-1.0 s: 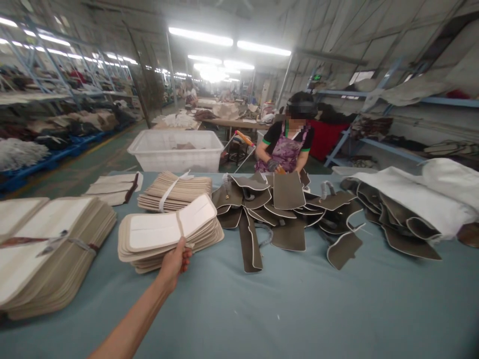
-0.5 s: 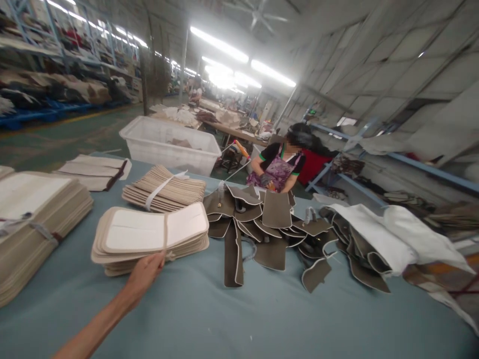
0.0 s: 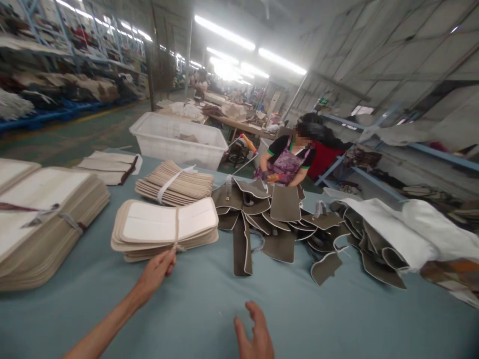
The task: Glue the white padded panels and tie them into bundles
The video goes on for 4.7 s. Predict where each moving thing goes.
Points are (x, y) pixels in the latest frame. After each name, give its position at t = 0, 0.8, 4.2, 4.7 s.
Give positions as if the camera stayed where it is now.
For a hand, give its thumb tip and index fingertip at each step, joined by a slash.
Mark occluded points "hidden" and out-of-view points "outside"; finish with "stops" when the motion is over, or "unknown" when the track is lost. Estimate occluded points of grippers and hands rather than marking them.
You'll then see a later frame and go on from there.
tied bundle of white padded panels: (166, 229) (168, 226) outside outside
left hand: (177, 249)/(171, 266) (163, 250)/(157, 269) outside outside
right hand: (234, 311)/(236, 305) (174, 247)/(170, 258) outside outside

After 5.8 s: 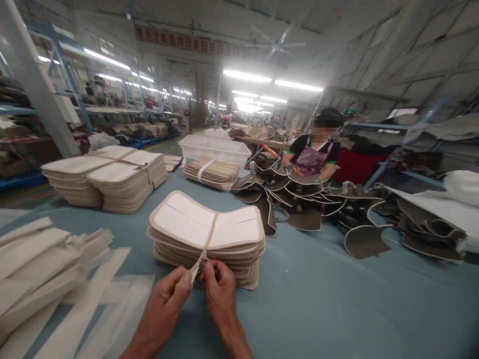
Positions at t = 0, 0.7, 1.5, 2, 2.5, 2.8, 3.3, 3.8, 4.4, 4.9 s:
left hand: (191, 271)/(182, 294) (194, 274)/(184, 295) (190, 247)/(187, 261) (187, 251)/(181, 270) (184, 241)/(190, 245) (201, 260)/(204, 263) (191, 262)/(197, 261) (199, 263)/(205, 264) (207, 258)/(210, 259) (208, 255)/(209, 262)
right hand: (207, 262)/(201, 275) (217, 261)/(216, 275) (212, 255)/(208, 256) (211, 252)/(206, 257) (215, 257)/(211, 262) (213, 254)/(207, 244) (207, 247)/(208, 255) (225, 256)/(225, 264) (224, 262)/(222, 269) (210, 238)/(209, 246)

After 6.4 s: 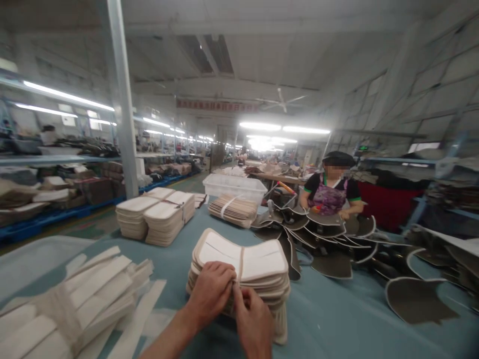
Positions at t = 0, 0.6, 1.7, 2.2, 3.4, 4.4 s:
tied bundle of white padded panels: (239, 277) (240, 272) (241, 270) (240, 267) stops
left hand: (229, 280)/(235, 280) (225, 277)/(235, 273) (231, 293)/(229, 300) (226, 287)/(225, 293) (225, 277)/(224, 277) (239, 283)/(239, 283)
right hand: (237, 284)/(233, 299) (239, 290)/(234, 306) (241, 296)/(237, 302) (238, 281)/(237, 287) (238, 279)/(239, 290) (248, 284)/(247, 289)

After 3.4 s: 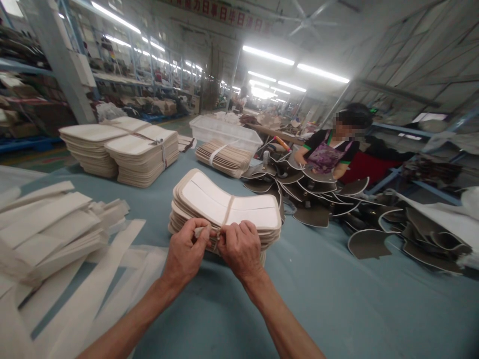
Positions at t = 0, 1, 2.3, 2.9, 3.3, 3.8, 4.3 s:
tied bundle of white padded panels: (226, 214) (226, 213) (224, 213) (225, 212) (226, 212) (227, 215) (224, 288)
left hand: (208, 227)/(207, 225) (224, 232)/(224, 232) (228, 241)/(230, 235) (225, 238)/(230, 237) (224, 242)/(228, 240) (232, 253)/(231, 262) outside
right hand: (223, 229)/(223, 238) (234, 233)/(232, 238) (243, 239)/(240, 242) (239, 244)/(235, 244) (235, 250)/(230, 256) (246, 254)/(242, 260) outside

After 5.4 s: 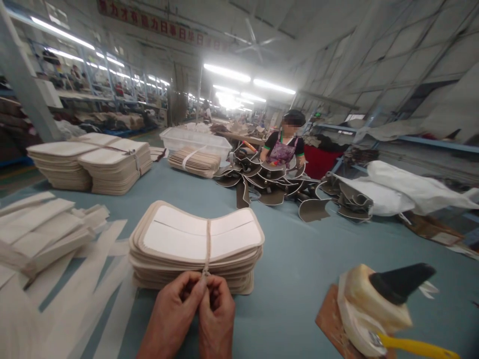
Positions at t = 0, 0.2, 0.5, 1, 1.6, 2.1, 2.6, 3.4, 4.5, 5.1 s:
left hand: (206, 283)/(207, 285) (202, 279)/(203, 285) (195, 280)/(198, 288) (192, 277)/(193, 294) (197, 288)/(199, 305) (202, 300)/(209, 306) (196, 283)/(200, 280) (198, 274)/(197, 283) (197, 282)/(199, 285) (199, 282)/(201, 286)
right hand: (203, 284)/(199, 287) (206, 286)/(204, 289) (203, 281)/(203, 280) (199, 284)/(195, 291) (204, 280)/(200, 291) (201, 277)/(198, 286) (210, 276)/(202, 281) (213, 271)/(212, 272) (208, 277)/(213, 280) (217, 273)/(209, 290)

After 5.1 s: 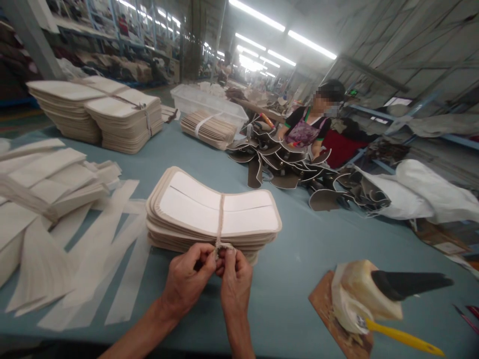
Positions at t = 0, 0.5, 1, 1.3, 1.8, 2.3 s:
left hand: (212, 252)/(214, 256) (214, 253)/(216, 254) (214, 251)/(216, 255) (214, 244)/(217, 242) (216, 241)/(216, 244) (213, 243)/(217, 245)
right hand: (230, 246)/(219, 259) (217, 261)/(213, 255) (224, 240)/(215, 249) (224, 240)/(215, 244) (225, 243)/(216, 247) (228, 244)/(219, 248)

